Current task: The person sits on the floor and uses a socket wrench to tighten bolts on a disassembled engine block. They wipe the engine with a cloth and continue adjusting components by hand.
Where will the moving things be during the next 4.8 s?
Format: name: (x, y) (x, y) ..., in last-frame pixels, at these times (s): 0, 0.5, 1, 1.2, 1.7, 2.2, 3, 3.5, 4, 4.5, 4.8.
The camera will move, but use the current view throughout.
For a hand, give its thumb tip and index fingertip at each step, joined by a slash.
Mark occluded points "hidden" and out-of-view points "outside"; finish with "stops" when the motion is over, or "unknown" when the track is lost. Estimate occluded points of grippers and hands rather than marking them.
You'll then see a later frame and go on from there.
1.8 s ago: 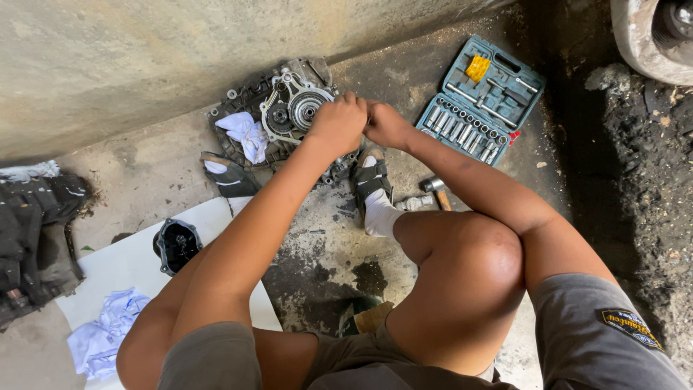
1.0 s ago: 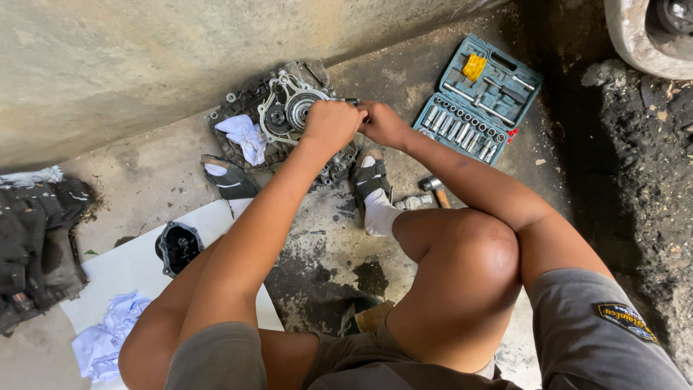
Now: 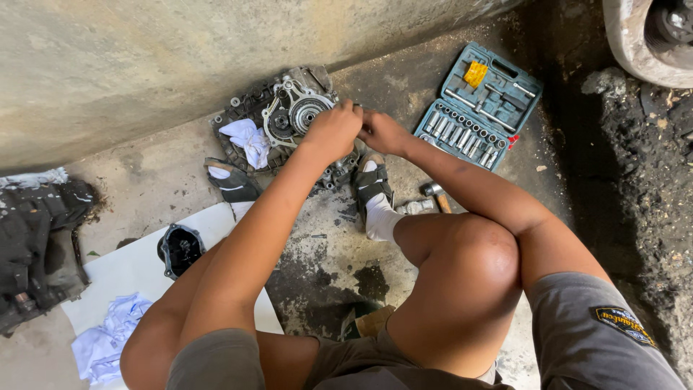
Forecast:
metal socket wrench: (356, 106) hidden hidden hidden (354, 107) (358, 108) (354, 113) (352, 116) (333, 105) (264, 115) (258, 163)
left hand: (351, 129)/(350, 116) (354, 129)/(354, 115) (355, 129)/(355, 121) (356, 122)/(354, 116) (361, 125)/(352, 127) (361, 127)/(352, 124) (360, 124)/(347, 117) (350, 115)/(336, 112) (330, 100)/(314, 103) (267, 120)/(252, 130) (230, 149)/(221, 152)
right hand: (355, 134)/(351, 124) (359, 133)/(355, 126) (360, 135)/(358, 127) (359, 136)/(356, 124) (357, 135)/(354, 124) (356, 133)/(357, 127) (351, 134)/(352, 128) (359, 143)/(356, 124) (342, 135)/(341, 124) (358, 124)/(360, 127) (352, 201)/(360, 196)

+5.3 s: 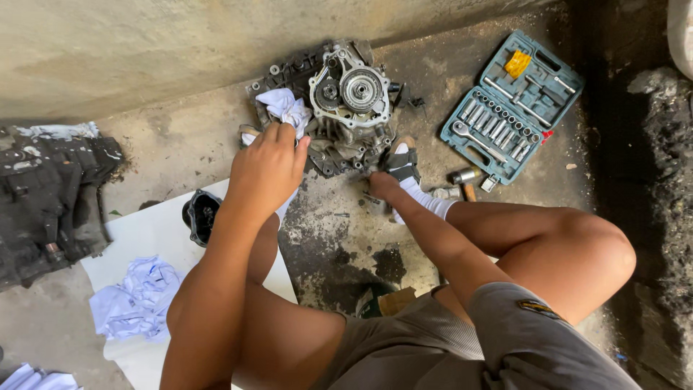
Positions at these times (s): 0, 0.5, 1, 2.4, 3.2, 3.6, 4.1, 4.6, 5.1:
metal socket wrench: (316, 144) (332, 152) (340, 147) (345, 144) (339, 149) hidden hidden hidden hidden
left hand: (304, 141)/(287, 142) (308, 143)/(310, 131) (331, 131)/(325, 127) (321, 137)/(323, 128) (326, 141)/(323, 139) (336, 130)/(326, 128) (330, 136)/(328, 128) (335, 125)/(328, 132) (333, 131)/(328, 125)
right hand: (360, 187)/(366, 182) (355, 172)/(359, 171) (359, 168)/(363, 166) (358, 161)/(361, 160) (341, 161)/(339, 163) (330, 144)/(335, 124) (329, 138)/(330, 132) (332, 140)/(332, 130) (332, 137)/(332, 138)

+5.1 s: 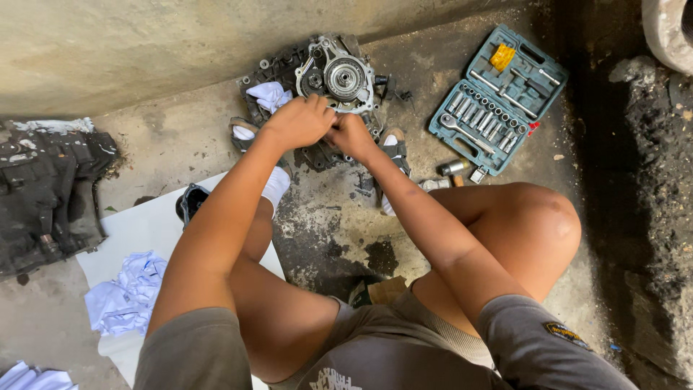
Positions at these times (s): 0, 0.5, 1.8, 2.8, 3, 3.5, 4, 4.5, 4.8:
metal socket wrench: hidden (340, 112) (332, 119) (330, 120) (334, 122) (309, 108) (300, 120) (300, 138) (309, 136)
left hand: (322, 123)/(317, 117) (316, 121)/(316, 124) (336, 123)/(322, 126) (328, 121)/(319, 117) (331, 123)/(323, 122) (298, 103)/(295, 101) (285, 125)/(277, 125) (282, 168)/(268, 170) (296, 165)/(287, 161)
right hand: (320, 128)/(321, 129) (350, 113)/(353, 119) (325, 121)/(325, 118) (324, 129)/(318, 123) (326, 129)/(326, 122) (323, 123)/(322, 119) (316, 122)/(336, 120) (339, 128)/(336, 120) (341, 129)/(338, 116)

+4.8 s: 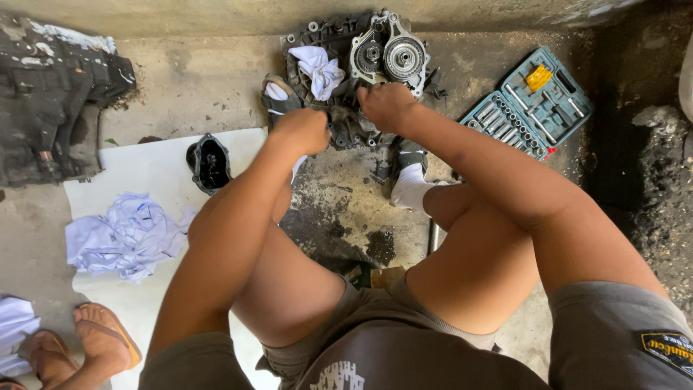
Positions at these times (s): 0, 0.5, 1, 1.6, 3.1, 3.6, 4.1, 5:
metal socket wrench: (344, 112) (357, 109) (356, 103) (362, 111) (355, 107) (356, 106) (355, 104) (358, 99)
small white cloth rag: (317, 70) (317, 70) (318, 62) (249, 152) (260, 181) stops
left hand: (326, 138)/(316, 132) (368, 109)/(364, 92) (332, 91)/(333, 53) (256, 164)/(251, 157) (366, 108)/(360, 103) (364, 109)/(364, 99) (366, 109)/(360, 106) (367, 107)/(363, 101)
right hand: (377, 112)/(377, 99) (365, 108)/(368, 101) (379, 118)/(372, 105) (364, 105)/(385, 122) (374, 105)/(368, 90) (368, 108)/(374, 104) (373, 104)/(365, 91) (371, 102)/(373, 97)

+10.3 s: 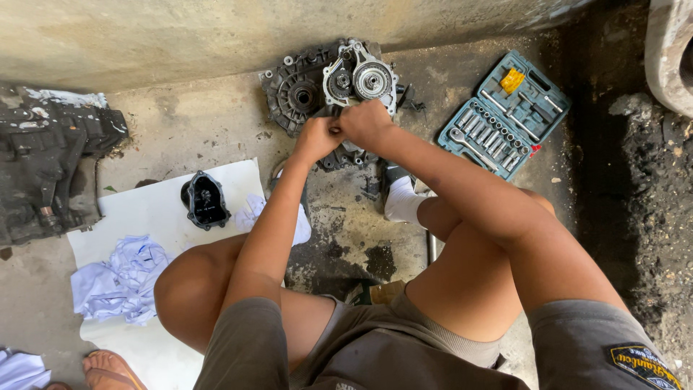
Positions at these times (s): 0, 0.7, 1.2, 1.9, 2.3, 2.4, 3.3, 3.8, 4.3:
right hand: (349, 130)/(353, 127) (343, 137)/(350, 114) (346, 134)/(354, 116) (352, 129)/(346, 119) (355, 131)/(357, 127) (353, 127)/(349, 118) (354, 130)/(358, 124) stops

